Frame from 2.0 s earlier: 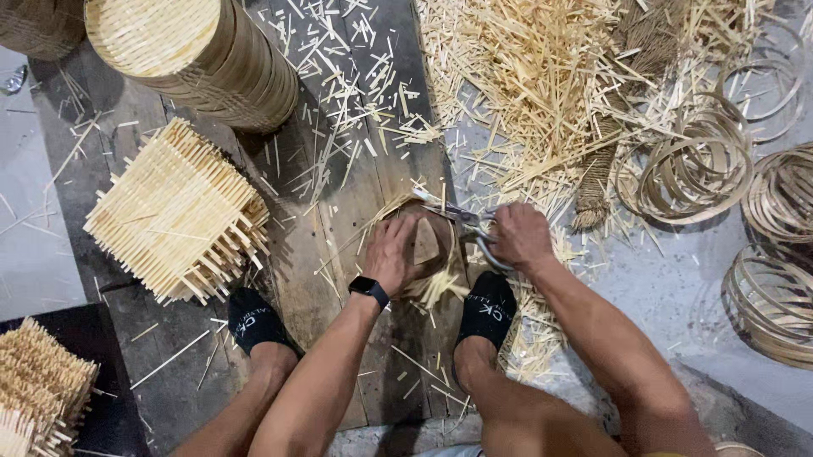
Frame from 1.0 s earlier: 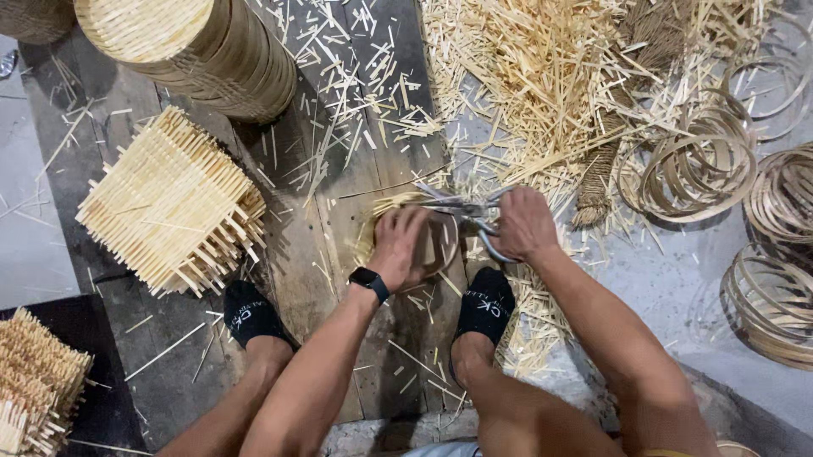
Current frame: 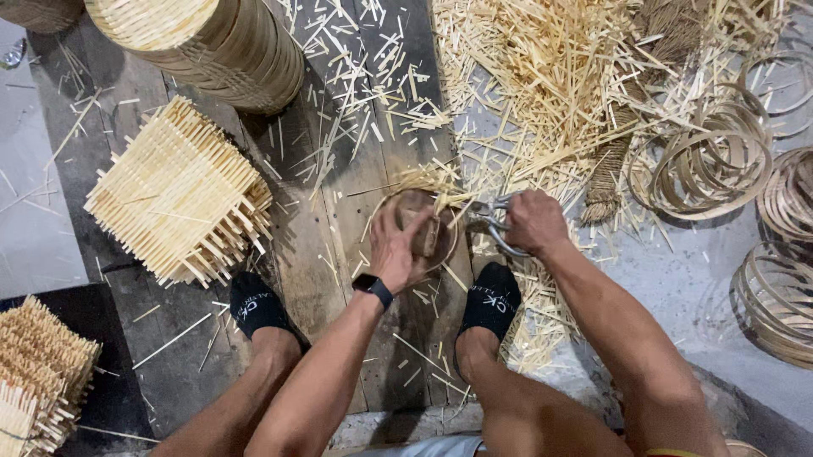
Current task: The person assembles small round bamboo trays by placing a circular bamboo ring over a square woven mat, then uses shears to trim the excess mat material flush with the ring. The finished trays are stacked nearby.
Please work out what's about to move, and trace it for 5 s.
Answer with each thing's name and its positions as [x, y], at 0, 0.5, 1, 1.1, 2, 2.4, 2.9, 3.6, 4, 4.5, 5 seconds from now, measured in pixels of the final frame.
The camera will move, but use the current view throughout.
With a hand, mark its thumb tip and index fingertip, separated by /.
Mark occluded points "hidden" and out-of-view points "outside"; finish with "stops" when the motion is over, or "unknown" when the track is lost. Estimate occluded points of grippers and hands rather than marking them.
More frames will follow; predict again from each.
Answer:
metal shears: [480, 213] [490, 210] [479, 203] [479, 205] [545, 178] stops
round wooden mold with block handle: [420, 228] [423, 225] [424, 221] [424, 221] [437, 247] [430, 244] [429, 226] [442, 243] [449, 249] [485, 242] [476, 253]
round woven bamboo tray: [414, 231] [416, 227] [421, 224] [419, 224] [433, 244] [427, 244] [430, 229] [423, 221] [410, 227] [385, 209] [315, 29]
left hand: [422, 261]/[425, 206] [439, 252]/[413, 196] [439, 255]/[441, 205] [431, 257]/[440, 207] [438, 197]/[436, 194] [396, 228]/[388, 222] [396, 236]/[402, 231] [410, 251]/[402, 229] [384, 207]/[386, 228] [416, 221]/[389, 196] [296, 117]/[309, 100]
right hand: [508, 217]/[521, 211] [506, 220]/[525, 203] [502, 221]/[523, 204] [508, 220]/[518, 210] [464, 217]/[470, 224] [465, 241]/[467, 243] [464, 236]/[461, 240] [457, 232]/[448, 233] [451, 244]/[452, 234] [502, 239]/[503, 238] [490, 245]/[488, 232]

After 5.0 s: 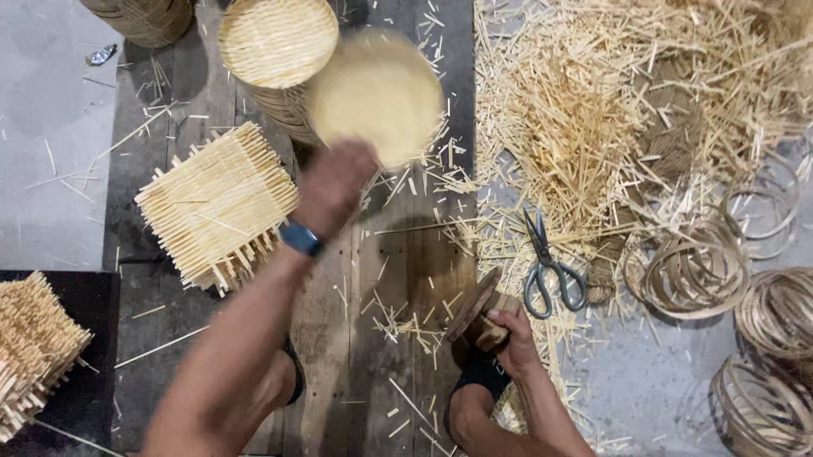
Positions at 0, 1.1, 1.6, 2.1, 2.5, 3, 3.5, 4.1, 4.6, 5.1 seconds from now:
round wooden mold with block handle: [479, 317] [481, 265] [404, 160] [409, 161] [409, 161] [407, 165] [435, 265] [418, 267] [423, 292] hidden
round woven bamboo tray: [376, 102] [297, 49] [259, 3] outside outside hidden hidden hidden hidden hidden
tall stack of round bamboo trays: [282, 70] [309, 83] [278, 40] outside outside outside outside hidden hidden hidden
square woven bamboo mat: hidden hidden hidden hidden hidden [221, 198] [221, 198] [216, 188] [375, 218] [412, 277]
left hand: [353, 169]/[369, 159] [388, 167]/[311, 162] [333, 82]/[257, 95] [274, 30]/[202, 34] [268, 26]/[198, 31] [362, 164]/[370, 179] [409, 247]/[407, 238] [265, 235]/[252, 215] [378, 264]/[372, 254] [377, 270]/[360, 259]
right hand: [493, 313]/[492, 300] [492, 284]/[500, 233] [402, 180]/[419, 142] [405, 181]/[421, 153] [407, 185]/[422, 153] [406, 176]/[424, 143] [465, 261]/[471, 246] [462, 280]/[459, 288] [487, 265]/[466, 265] [450, 282]/[458, 276]

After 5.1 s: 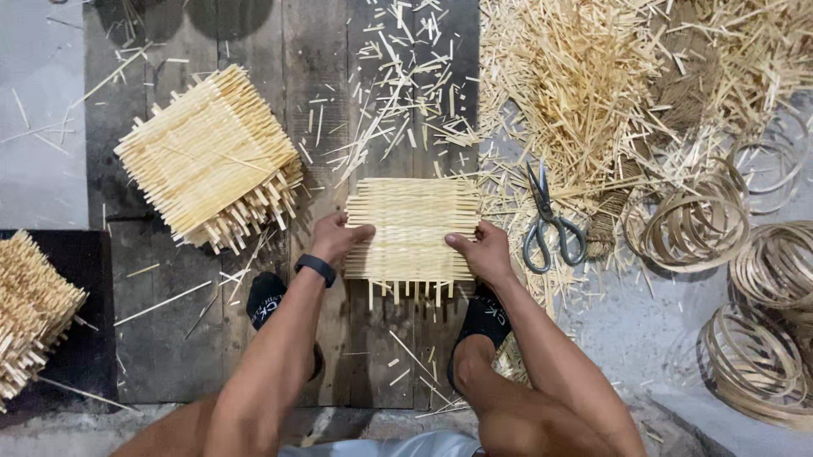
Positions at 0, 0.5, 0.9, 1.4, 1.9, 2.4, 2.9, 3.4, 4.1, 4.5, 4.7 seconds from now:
bunch of bamboo rings: [690, 225] [690, 225] [699, 234] [655, 334] [653, 351] stops
thin bamboo ring: [763, 171] [763, 171] [763, 171] [763, 171] [763, 171] [756, 205] [695, 335] [505, 371] [426, 362] [422, 245] [431, 246]
left hand: [374, 227]/[356, 216] [345, 235]/[317, 219] [279, 232]/[245, 221] [270, 235]/[236, 222] [291, 101]/[276, 87] [265, 136]/[251, 121] [344, 145]/[341, 130] [442, 290]/[444, 270] [358, 246]/[390, 279] [344, 188]/[359, 199] [371, 189]/[386, 206]
right hand: [448, 238]/[456, 233] [537, 229]/[550, 226] [637, 257]/[718, 232] [617, 362]/[619, 345] [677, 240]/[700, 235] [709, 215]/[707, 216] [686, 349]/[689, 351] [510, 334]/[509, 297] [353, 305]/[375, 289] [507, 213]/[470, 210] [500, 206]/[476, 226]

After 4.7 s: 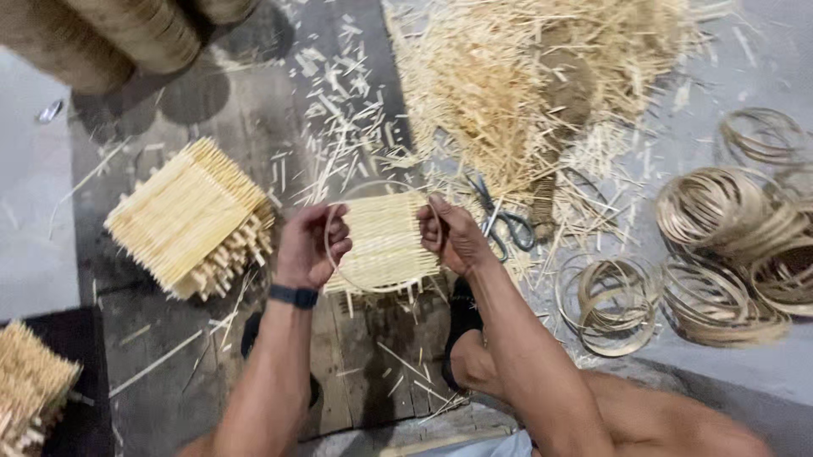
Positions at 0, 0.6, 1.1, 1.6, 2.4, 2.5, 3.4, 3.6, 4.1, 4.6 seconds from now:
thin bamboo ring: [382, 236] [372, 252] [374, 242] [374, 243] [373, 242] [369, 243] [380, 241] [375, 240] [379, 242] [385, 244]
left hand: [325, 202]/[341, 214] [329, 210]/[325, 234] [340, 247]/[335, 242] [343, 248]/[335, 243] [347, 246]/[336, 241] [352, 228]/[341, 226] [372, 219]/[375, 211] [371, 213]/[373, 215] [373, 212]/[369, 225] [378, 269]/[377, 262]
right hand: [434, 196]/[420, 218] [413, 201]/[420, 222] [416, 231]/[418, 223] [414, 226]/[416, 221] [406, 236]/[415, 227] [389, 278]/[392, 219] [374, 299]/[368, 254] [373, 300]/[374, 252] [377, 201]/[385, 223] [513, 241]/[529, 243]

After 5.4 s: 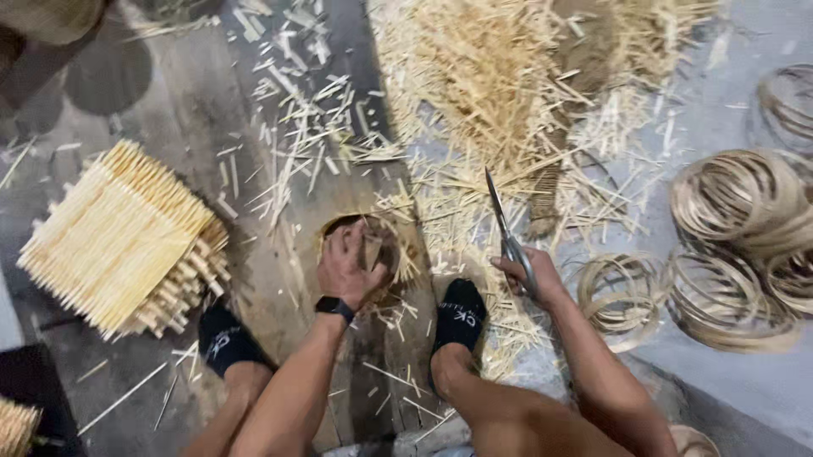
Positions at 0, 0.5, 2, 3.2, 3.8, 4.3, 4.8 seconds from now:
metal shears: [508, 241] [563, 171] [453, 251] [440, 228] [449, 232] [450, 233] [435, 228]
round wooden mold with block handle: [362, 248] [363, 248] [393, 249] [390, 248] [375, 250] [379, 249] [384, 258]
square woven bamboo mat: [360, 251] [358, 252] [387, 254] [384, 252] [371, 253] [377, 252] [379, 258]
thin bamboo ring: [358, 251] [357, 252] [387, 251] [384, 251] [371, 252] [377, 251] [380, 258]
brown straw hand broom: [565, 108] [593, 72] [611, 130] stops
left hand: [379, 266]/[361, 219] [375, 271]/[351, 221] [398, 274]/[377, 233] [402, 279]/[397, 226] [399, 276]/[378, 222] [385, 276]/[380, 225] [387, 278]/[400, 237]
right hand: [493, 260]/[503, 261] [538, 143]/[550, 152] [465, 272]/[482, 249] [459, 241]/[480, 226] [464, 235]/[480, 225] [463, 236]/[477, 221] [455, 238]/[469, 220]

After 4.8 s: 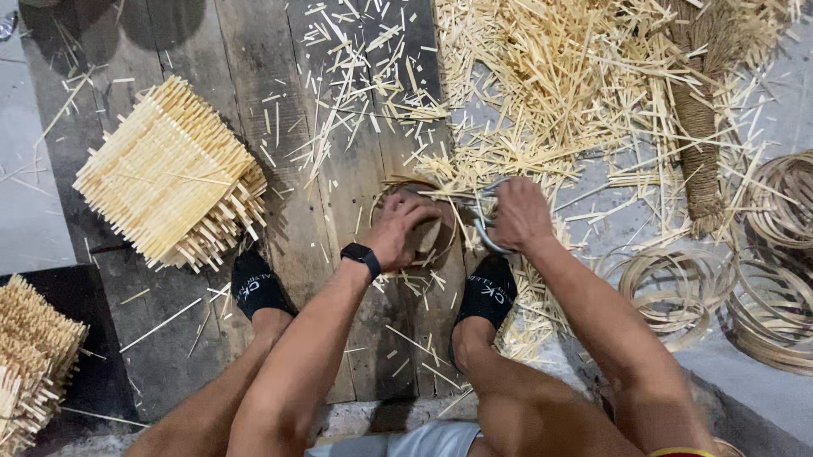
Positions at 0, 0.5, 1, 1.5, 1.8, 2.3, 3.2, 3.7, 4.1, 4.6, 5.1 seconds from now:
metal shears: [475, 204] [470, 203] [477, 200] [535, 177] [535, 177] [535, 177] [535, 177] [535, 177] [534, 176] [510, 233] [480, 226]
round wooden mold with block handle: [419, 228] [414, 222] [417, 221] [425, 234] [431, 239] [429, 235] [421, 227] [421, 228] [415, 221] [403, 224] [399, 225]
square woven bamboo mat: [414, 228] [414, 222] [414, 224] [425, 231] [431, 236] [428, 235] [423, 231] [422, 232] [414, 226] [405, 228] [401, 229]
thin bamboo ring: [414, 228] [414, 221] [414, 224] [425, 230] [431, 235] [428, 234] [423, 231] [422, 232] [414, 226] [405, 228] [401, 229]
left hand: [419, 249]/[438, 209] [418, 252]/[421, 193] [419, 257]/[435, 210] [408, 192]/[404, 197] [421, 192]/[412, 194] [396, 239]/[395, 242] [408, 258]/[410, 255] [408, 257]/[409, 252] [407, 254]/[408, 257] [404, 257]/[403, 256] [397, 257]/[397, 256]
right hand: [494, 218]/[512, 201] [491, 214]/[510, 197] [502, 210]/[512, 205] [464, 220]/[467, 202] [456, 215]/[462, 210] [464, 236]/[465, 236] [467, 217]/[456, 220] [466, 218]/[457, 213] [513, 208]/[536, 193] [517, 254]/[529, 248] [506, 246]/[514, 240]

